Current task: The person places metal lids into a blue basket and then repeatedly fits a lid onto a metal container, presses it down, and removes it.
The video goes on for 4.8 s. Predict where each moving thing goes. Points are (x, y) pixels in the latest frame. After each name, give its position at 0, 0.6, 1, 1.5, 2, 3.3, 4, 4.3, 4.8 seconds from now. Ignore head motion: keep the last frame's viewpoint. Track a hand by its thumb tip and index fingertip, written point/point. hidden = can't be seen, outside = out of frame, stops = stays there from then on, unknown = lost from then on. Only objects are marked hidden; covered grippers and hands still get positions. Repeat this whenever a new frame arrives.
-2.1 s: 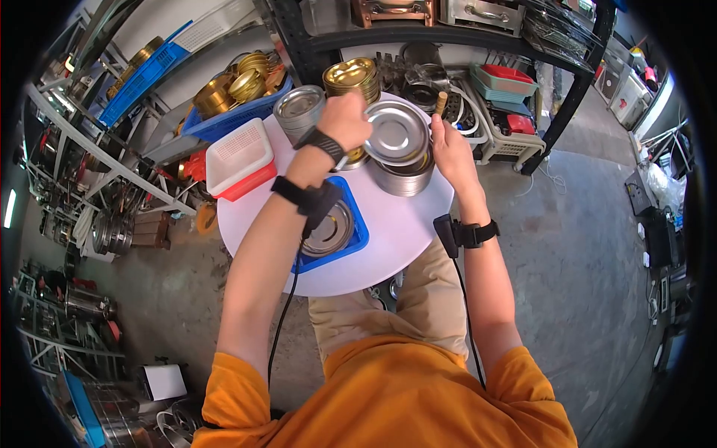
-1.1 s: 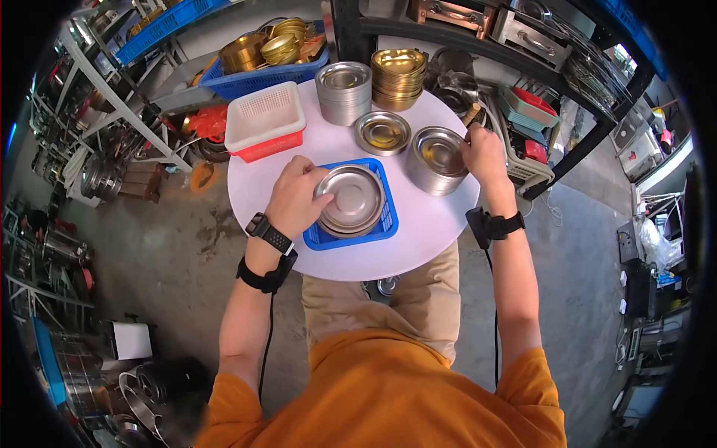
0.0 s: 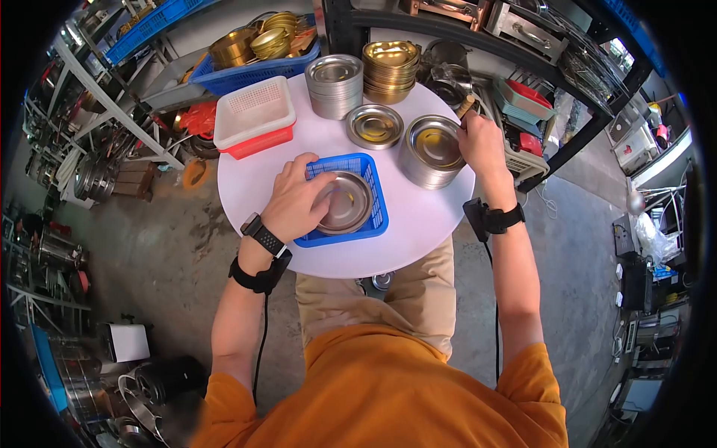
round steel lid: (436, 142) (436, 142) (436, 142) (443, 140) (373, 146) (341, 199) (350, 202) (350, 202) hidden
round steel lid: hidden hidden hidden hidden hidden (433, 145) (392, 139) (332, 170) (337, 197)
left hand: (322, 203)/(333, 177) (357, 180)/(362, 161) (421, 166)/(426, 160) (424, 164)/(425, 161) (343, 181)/(342, 163) (347, 245)/(341, 223) (359, 205)/(357, 161) (316, 208)/(317, 176) (321, 226)/(314, 201)
right hand: (463, 130)/(467, 126) (461, 129)/(462, 126) (457, 133)/(459, 129) (461, 126)/(463, 121) (405, 132)/(404, 122) (457, 139)/(463, 136) (432, 117)/(432, 109) (364, 146)/(363, 133) (364, 174)/(361, 165)

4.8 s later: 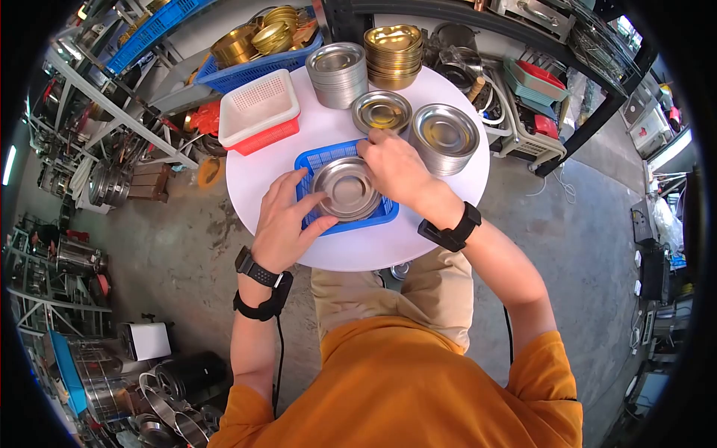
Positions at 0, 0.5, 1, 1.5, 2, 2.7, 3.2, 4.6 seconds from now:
round steel lid: (446, 130) (446, 130) (446, 130) (447, 131) (449, 127) (365, 137) (344, 187) (350, 193)
left hand: (329, 219)/(321, 193) (326, 210)/(319, 197) (400, 195)/(395, 167) (437, 161)/(433, 151) (433, 154)/(430, 151) (337, 175)/(339, 160) (340, 232)/(325, 211) (436, 160)/(437, 154)
right hand: (371, 162)/(368, 154) (367, 160)/(365, 151) (467, 111)/(468, 104) (466, 118)/(469, 114) (470, 112)/(471, 110) (397, 117)/(402, 111) (375, 168)/(376, 154) (462, 117)/(464, 112)

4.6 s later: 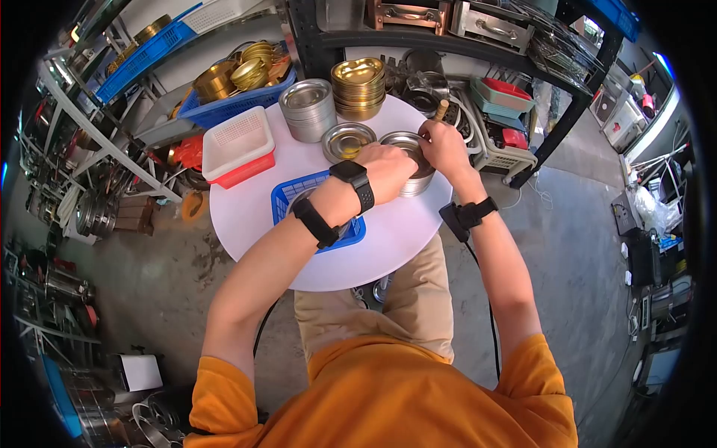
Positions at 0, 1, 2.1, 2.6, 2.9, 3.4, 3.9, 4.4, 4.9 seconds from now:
round steel lid: (406, 155) (316, 190) (321, 219) (321, 219) (321, 219) (321, 219) (321, 219) hidden hidden
round steel lid: hidden (406, 156) (406, 156) (406, 156) (408, 157) (401, 145) (314, 182) (316, 212) (316, 213)
left hand: (398, 182)/(399, 177) (295, 225)/(296, 214) (303, 234)/(300, 220) (396, 192)/(397, 176) (393, 180)/(393, 176) (388, 172)/(388, 167) (293, 218)/(294, 204) (300, 240)/(297, 233) (302, 239)/(297, 233)
right hand: (422, 140)/(424, 135) (343, 170)/(344, 164) (347, 173)/(347, 167) (422, 134)/(425, 131) (422, 142)/(427, 137) (421, 128)/(424, 125) (345, 160)/(346, 154) (339, 197)/(341, 184) (340, 191)/(341, 185)

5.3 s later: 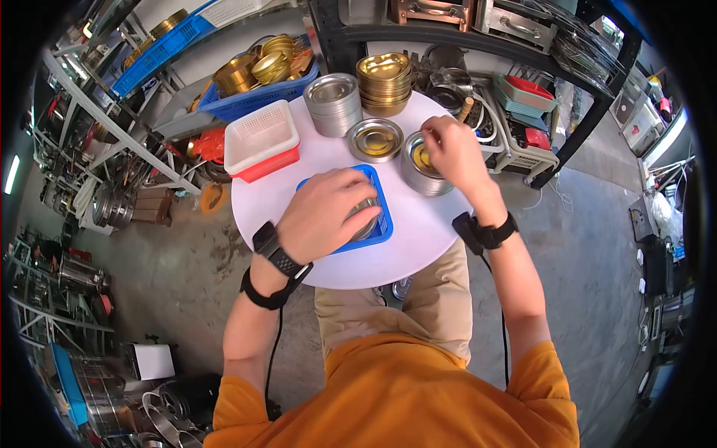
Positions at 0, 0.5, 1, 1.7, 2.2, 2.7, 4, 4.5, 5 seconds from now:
round steel lid: (430, 156) (435, 155) (434, 147) (342, 198) (339, 211) stops
left hand: (373, 212)/(369, 200) (426, 186)/(427, 179) (420, 175)/(424, 171) (328, 235)/(323, 223) (327, 239)/(322, 232) (336, 231)/(333, 214) (422, 177)/(420, 175) stops
right hand: (428, 133)/(426, 129) (452, 142)/(453, 136) (453, 133)/(453, 130) (370, 182)/(375, 172) (368, 202)/(366, 182) (378, 175)/(379, 167) (451, 141)/(454, 138) (452, 142)/(452, 133) (456, 125)/(456, 119)

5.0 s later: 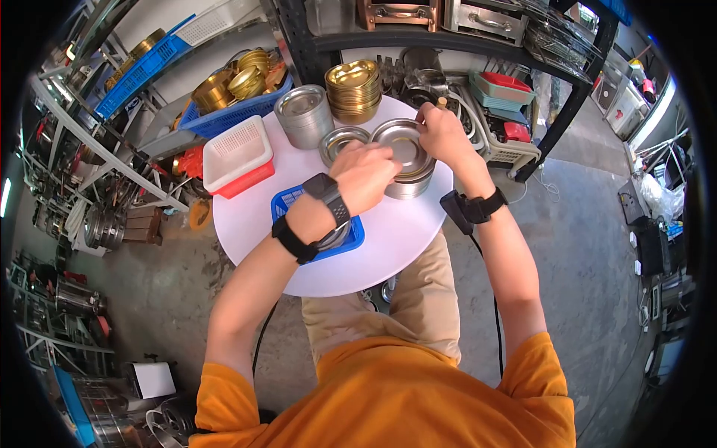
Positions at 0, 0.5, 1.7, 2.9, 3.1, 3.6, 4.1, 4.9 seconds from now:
round steel lid: (402, 147) (318, 186) hidden (321, 225) (321, 225) hidden hidden hidden
round steel lid: hidden (398, 162) (398, 162) (361, 155) (325, 182) (313, 219) (317, 220) hidden
left hand: (387, 181)/(388, 176) (300, 222)/(293, 206) (375, 200)/(373, 184) (343, 188)/(344, 177) (304, 218)/(301, 204) (298, 248)/(294, 240) (303, 243)/(300, 231) (400, 190)/(396, 185)
right hand: (424, 126)/(423, 120) (350, 166)/(352, 157) (405, 129)/(407, 123) (389, 135)/(389, 129) (354, 157)/(355, 150) (339, 204)/(335, 191) (341, 192)/(339, 184) (425, 152)/(427, 144)

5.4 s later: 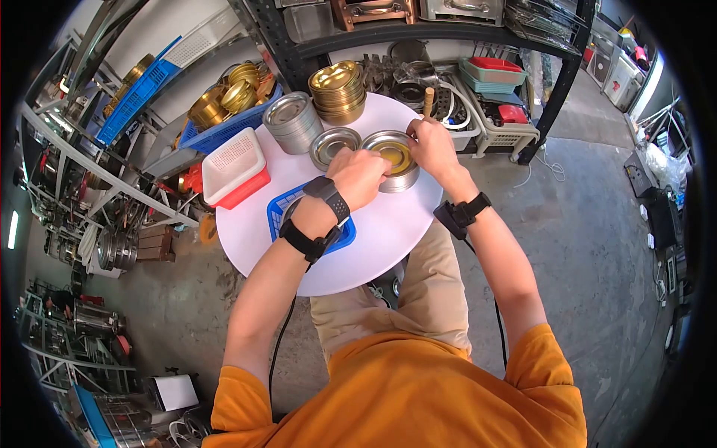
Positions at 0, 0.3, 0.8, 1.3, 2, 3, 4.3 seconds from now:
round steel lid: (390, 153) (390, 154) (389, 153) (391, 152) (301, 204) (311, 222) (311, 222)
round steel lid: hidden hidden hidden hidden (388, 155) (388, 155) (343, 153)
left hand: (379, 178)/(382, 176) (379, 176)/(382, 174) (380, 181)/(383, 178) (382, 183)/(384, 178) (293, 239)/(289, 232) (305, 216)/(299, 206) (324, 184)/(325, 174)
right hand: (413, 139)/(411, 133) (413, 139)/(412, 134) (408, 136)/(409, 130) (404, 137)/(409, 129) (329, 182)/(326, 171) (393, 130)/(396, 127) (372, 132)/(375, 127)

